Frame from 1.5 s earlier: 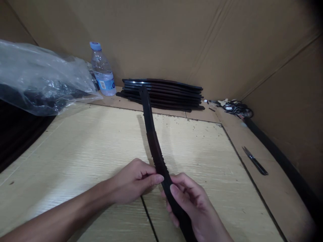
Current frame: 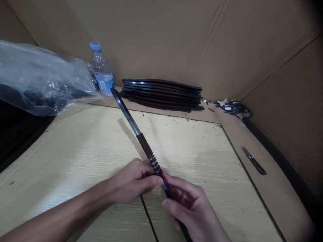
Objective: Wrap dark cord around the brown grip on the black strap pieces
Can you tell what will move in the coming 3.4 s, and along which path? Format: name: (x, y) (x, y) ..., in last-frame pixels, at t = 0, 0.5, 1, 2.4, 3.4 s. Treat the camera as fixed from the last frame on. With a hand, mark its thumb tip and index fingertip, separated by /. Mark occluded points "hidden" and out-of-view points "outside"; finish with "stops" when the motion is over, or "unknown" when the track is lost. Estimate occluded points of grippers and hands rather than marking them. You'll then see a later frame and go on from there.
left hand: (165, 181)/(169, 191) (164, 182)/(172, 188) (161, 176)/(150, 191) (163, 180)/(155, 191) (163, 181)/(148, 191)
right hand: (163, 201)/(164, 176) (155, 218)/(157, 182) (158, 214)/(159, 178) (167, 194)/(163, 189) (160, 201)/(174, 195)

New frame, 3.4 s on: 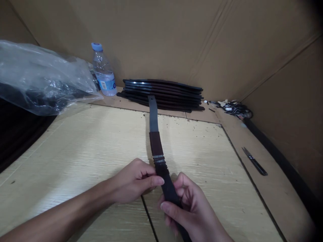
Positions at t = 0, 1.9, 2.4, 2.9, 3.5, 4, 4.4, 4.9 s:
right hand: (161, 202)/(175, 195) (172, 183)/(176, 193) (172, 185)/(176, 194) (170, 187)/(170, 190) (171, 183)/(160, 182) (169, 188)/(165, 173) (167, 193)/(161, 177) (166, 195)/(162, 186)

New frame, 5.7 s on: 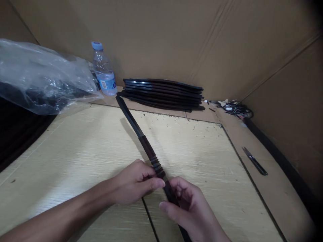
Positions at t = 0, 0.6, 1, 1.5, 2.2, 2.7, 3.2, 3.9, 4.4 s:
left hand: (165, 183)/(156, 195) (164, 182)/(154, 195) (163, 179)/(150, 194) (164, 183)/(155, 193) (166, 184)/(172, 193) (166, 185)/(169, 195) (165, 186)/(168, 196) (166, 185)/(168, 194) (165, 185)/(165, 195)
right hand: (159, 203)/(165, 195) (164, 193)/(169, 187) (173, 183)/(170, 184) (172, 187)/(167, 186) (162, 201)/(162, 188) (162, 201)/(162, 190) (162, 201)/(162, 189) (161, 202)/(162, 191) (161, 202)/(163, 193)

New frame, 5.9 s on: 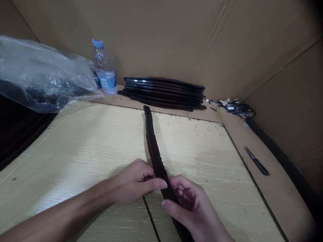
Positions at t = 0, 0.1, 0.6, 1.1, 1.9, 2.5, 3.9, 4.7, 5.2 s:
right hand: (162, 201)/(165, 193) (162, 201)/(165, 193) (162, 202)/(164, 194) (162, 201)/(164, 193) (164, 198)/(170, 190) (173, 184)/(175, 195) (165, 195)/(166, 191) (174, 185)/(172, 188) (167, 198)/(170, 187)

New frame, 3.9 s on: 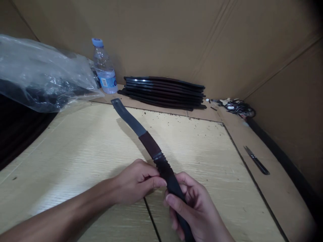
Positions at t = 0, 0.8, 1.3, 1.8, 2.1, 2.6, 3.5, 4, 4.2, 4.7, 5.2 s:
left hand: (166, 182)/(160, 193) (166, 181)/(161, 194) (165, 181)/(159, 192) (166, 183)/(173, 186) (166, 183)/(166, 193) (165, 182)/(155, 195) (165, 183)/(165, 196) (165, 180)/(164, 193) (166, 182)/(166, 192) (168, 185)/(174, 188) (168, 187)/(178, 186)
right hand: (165, 194)/(167, 190) (174, 184)/(172, 187) (167, 197)/(170, 186) (161, 208)/(164, 178) (160, 208)/(163, 186) (162, 202)/(171, 188) (175, 180)/(173, 188) (175, 182)/(172, 188) (174, 181)/(170, 185) (171, 186)/(168, 185) (170, 191)/(164, 177)

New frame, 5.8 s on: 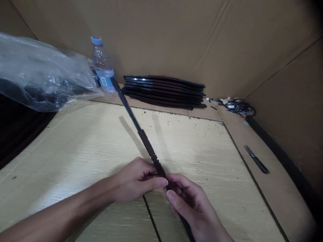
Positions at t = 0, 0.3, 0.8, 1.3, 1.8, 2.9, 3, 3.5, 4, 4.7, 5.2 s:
left hand: (167, 183)/(174, 186) (167, 182)/(172, 187) (167, 182)/(172, 188) (166, 182)/(165, 191) (167, 184)/(165, 196) (168, 185)/(166, 194) (168, 188)/(167, 194) (168, 186)/(172, 191) (164, 181)/(165, 189) (166, 183)/(166, 190) (166, 181)/(163, 196)
right hand: (167, 191)/(163, 178) (165, 193)/(161, 180) (161, 194)/(162, 182) (162, 192)/(168, 182) (167, 187)/(170, 182) (176, 181)/(169, 185) (175, 182)/(169, 183) (166, 192)/(170, 188) (166, 195)/(169, 180) (162, 199)/(165, 183) (168, 188)/(171, 185)

